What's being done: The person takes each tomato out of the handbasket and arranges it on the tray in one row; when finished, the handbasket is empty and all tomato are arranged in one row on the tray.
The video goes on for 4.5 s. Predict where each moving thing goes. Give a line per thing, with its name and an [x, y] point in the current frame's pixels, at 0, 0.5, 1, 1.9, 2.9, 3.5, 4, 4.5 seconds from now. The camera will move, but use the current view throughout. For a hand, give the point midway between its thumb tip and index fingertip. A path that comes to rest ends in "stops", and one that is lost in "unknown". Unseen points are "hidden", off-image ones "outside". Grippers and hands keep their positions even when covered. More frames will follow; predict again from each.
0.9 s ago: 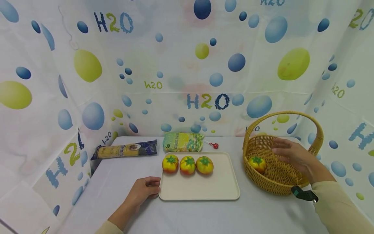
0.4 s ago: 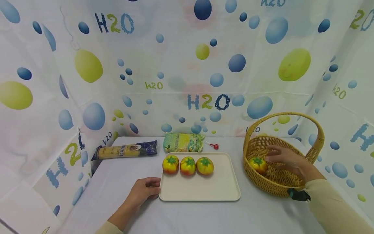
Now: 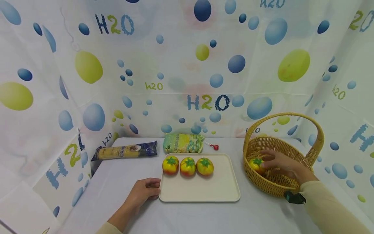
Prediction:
yellow-red tomato with green top: [257, 165] [257, 165] [257, 165] [262, 159] [253, 156] [241, 156] [231, 155] [227, 159]
right hand: [256, 158] [253, 162] [253, 164] [259, 156] [249, 152] [237, 153] [227, 152] [223, 156]

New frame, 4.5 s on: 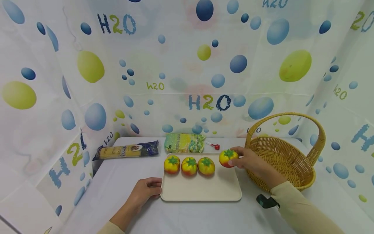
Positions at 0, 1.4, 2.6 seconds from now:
yellow-red tomato with green top: [228, 159] [224, 166] [224, 167]
right hand: [224, 156] [220, 164] [220, 162]

